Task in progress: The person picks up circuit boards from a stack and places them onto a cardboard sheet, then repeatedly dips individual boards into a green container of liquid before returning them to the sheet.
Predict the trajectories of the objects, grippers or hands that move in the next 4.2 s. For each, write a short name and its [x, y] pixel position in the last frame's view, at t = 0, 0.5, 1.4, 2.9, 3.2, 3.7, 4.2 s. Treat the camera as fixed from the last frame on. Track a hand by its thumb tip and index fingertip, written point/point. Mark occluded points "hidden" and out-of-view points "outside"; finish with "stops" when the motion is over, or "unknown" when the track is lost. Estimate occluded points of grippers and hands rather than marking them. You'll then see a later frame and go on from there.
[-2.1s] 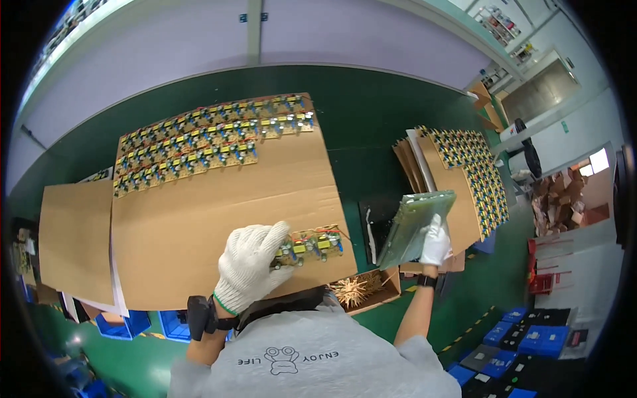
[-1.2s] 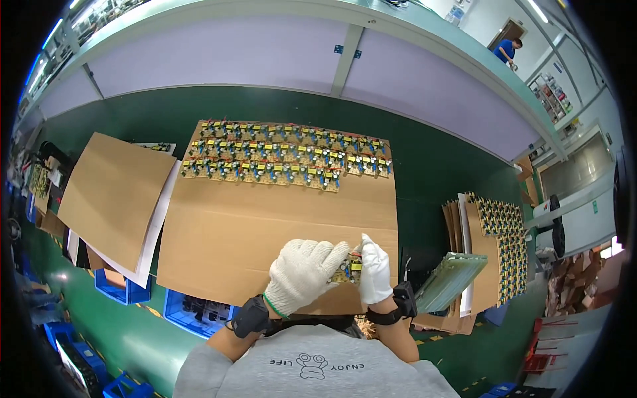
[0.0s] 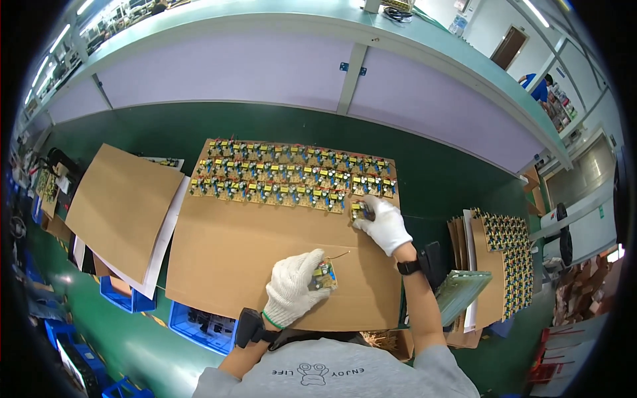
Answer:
small yellow circuit board: [324, 277] [341, 270] [357, 273] [369, 207] stops
small yellow circuit board: hidden hidden [341, 276] [324, 269] [357, 273] [356, 278] [385, 266]
left hand: [330, 289]/[321, 255] [338, 282]/[324, 239] [351, 294]/[338, 252] [343, 284]/[309, 235] [369, 289]/[343, 233] [356, 289]/[350, 252] [357, 295]/[345, 271]
right hand: [356, 224]/[365, 202] [340, 235]/[332, 253] [367, 247]/[358, 258] [363, 220]/[373, 197] [360, 236]/[343, 254] [363, 251]/[357, 261] [393, 238]/[382, 252]

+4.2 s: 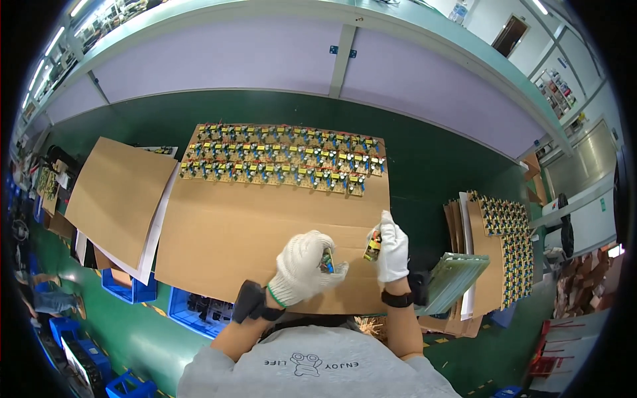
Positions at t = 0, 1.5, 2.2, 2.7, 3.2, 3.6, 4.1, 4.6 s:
small yellow circuit board: [326, 260] [182, 200] [181, 189] stops
small yellow circuit board: hidden hidden hidden hidden [471, 227] [493, 271] hidden hidden
small yellow circuit board: hidden hidden hidden hidden hidden [511, 250] [440, 301] [443, 297]
small yellow circuit board: hidden hidden hidden hidden hidden [519, 240] [444, 293] [448, 290]
left hand: [344, 276]/[332, 250] [181, 202]/[177, 192] [167, 195]/[151, 177] [294, 249]/[296, 219] [339, 270]/[340, 248] [347, 269]/[351, 248] [381, 272]/[388, 251] [388, 274]/[395, 251]
right hand: [383, 216]/[372, 232] [416, 240]/[425, 230] [461, 292]/[470, 291] [483, 217]/[492, 219] [467, 219]/[480, 222] [501, 252]/[505, 250] [434, 294]/[440, 301] [441, 291]/[443, 297]

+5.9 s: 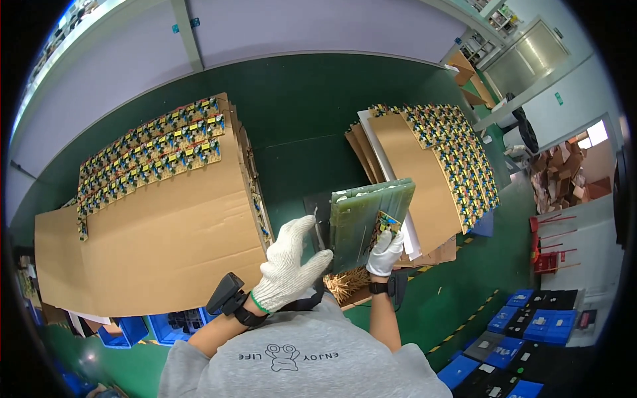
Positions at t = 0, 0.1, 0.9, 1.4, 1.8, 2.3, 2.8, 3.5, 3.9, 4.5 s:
small yellow circuit board: [377, 239] [376, 243] [344, 269] [252, 276] [153, 256] [120, 241] [91, 223] [89, 228] stops
small yellow circuit board: [381, 232] [381, 234] [350, 256] [205, 282] [119, 284] [109, 284] [109, 283] [109, 264] [123, 245] [107, 219]
small yellow circuit board: [385, 226] [386, 225] [356, 243] hidden hidden hidden hidden [100, 274] [100, 273] [96, 268]
small yellow circuit board: [390, 221] [392, 218] [367, 229] hidden hidden hidden hidden hidden hidden hidden
left hand: [327, 255]/[310, 220] [325, 254]/[307, 220] [358, 288]/[341, 230] [250, 281]/[237, 255] [135, 284]/[113, 264] [121, 286]/[106, 271] [124, 288]/[105, 265] [115, 274]/[101, 258] [120, 273]/[105, 255] [120, 275]/[91, 243]
right hand: [384, 228]/[386, 229] [389, 226]/[388, 227] [384, 245]/[370, 223] [256, 237]/[257, 249] [145, 226]/[157, 229] [130, 250]/[124, 225] [95, 230]/[98, 208] [108, 233]/[118, 242] [120, 224]/[127, 203] [111, 230]/[113, 209]

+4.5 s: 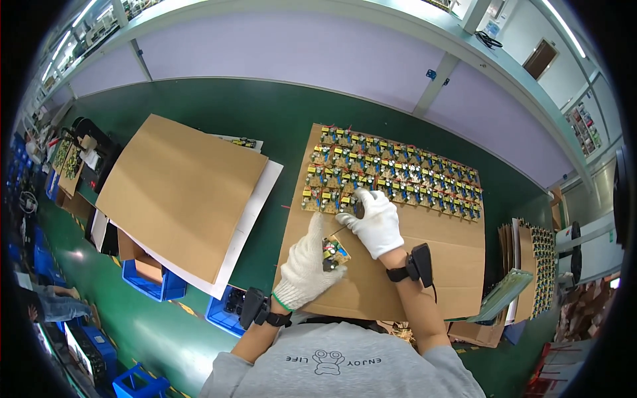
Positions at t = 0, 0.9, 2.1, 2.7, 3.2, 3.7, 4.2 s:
small yellow circuit board: [334, 253] [364, 263] [368, 207] stops
small yellow circuit board: hidden [358, 266] [351, 259] [352, 259] [394, 219] [384, 212] [384, 212]
left hand: [343, 269]/[317, 217] [359, 276]/[359, 250] [343, 275]/[342, 246] [342, 266]/[320, 228] [339, 261]/[325, 233] [326, 255]/[322, 235] [324, 251]/[315, 238]
right hand: [341, 217]/[356, 198] [376, 233]/[366, 238] [366, 220]/[370, 199] [352, 255]/[365, 221] [387, 231]/[398, 209] [382, 224]/[396, 197] [498, 293]/[504, 295]

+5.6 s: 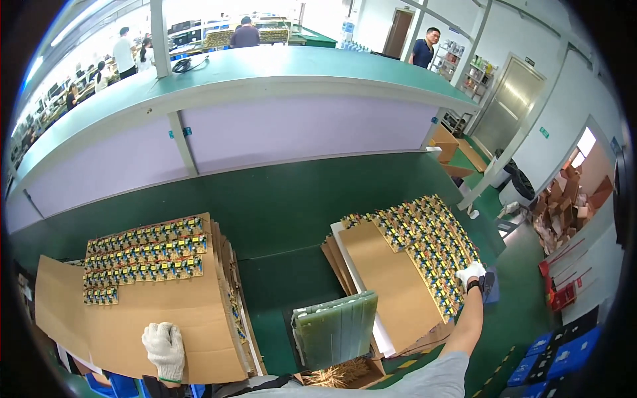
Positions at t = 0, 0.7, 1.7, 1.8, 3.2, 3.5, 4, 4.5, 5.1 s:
small yellow circuit board: hidden hidden hidden hidden [231, 352] [188, 316] [141, 311] [128, 288] [122, 291]
small yellow circuit board: hidden hidden hidden hidden [200, 353] [142, 339] [130, 334] [129, 335] [139, 330]
small yellow circuit board: hidden [380, 344] [361, 331] [361, 330] hidden hidden hidden hidden hidden
small yellow circuit board: hidden [383, 333] [364, 322] [364, 321] hidden hidden hidden hidden hidden
left hand: [174, 331]/[171, 332] [178, 322]/[175, 319] [223, 330]/[221, 323] [226, 332]/[225, 325] [210, 359]/[194, 335] [153, 344]/[136, 325] [140, 340]/[123, 322] [141, 341]/[121, 320] [145, 340]/[122, 308]
right hand: [459, 276]/[471, 270] [368, 344]/[387, 343] [350, 326]/[365, 326] [349, 325]/[364, 326] [236, 323]/[232, 342] [187, 314]/[200, 307] [150, 320]/[145, 297] [132, 296]/[142, 280] [139, 307]/[148, 316]

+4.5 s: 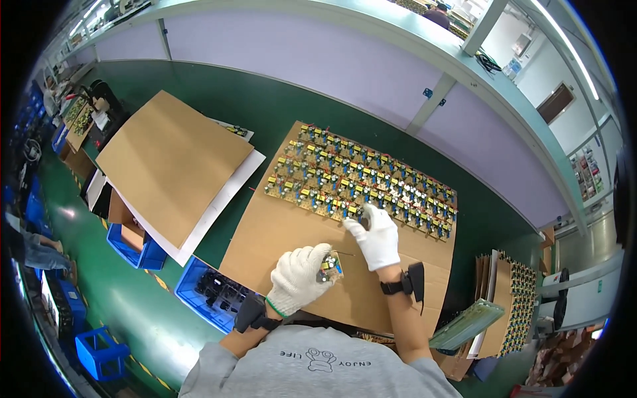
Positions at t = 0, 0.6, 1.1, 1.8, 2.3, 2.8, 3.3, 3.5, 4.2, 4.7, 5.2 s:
small yellow circuit board: [330, 267] [357, 268] [377, 271] [373, 222] [368, 220] stops
small yellow circuit board: hidden hidden [338, 266] [342, 270] [354, 273] [367, 277] [399, 259] [394, 251] [378, 227] [375, 224] [375, 224]
small yellow circuit board: hidden hidden hidden hidden hidden hidden [364, 269] [361, 271] [353, 276] [365, 269] [392, 229]
left hand: [334, 275]/[329, 245] [350, 278]/[358, 239] [351, 281]/[350, 248] [350, 281]/[351, 251] [356, 277]/[353, 237] [368, 279]/[373, 238] [374, 280]/[367, 231] [360, 279]/[375, 247] [354, 289]/[346, 257] [336, 269]/[336, 250] [372, 259]/[375, 237]
right hand: [350, 223]/[366, 211] [368, 243]/[359, 253] [377, 244]/[363, 257] [357, 234]/[380, 216] [360, 247]/[359, 251] [373, 255]/[371, 264] [399, 242]/[391, 256] [399, 235]/[406, 227] [372, 238]/[387, 218] [358, 282]/[372, 263] [382, 239]/[397, 221]

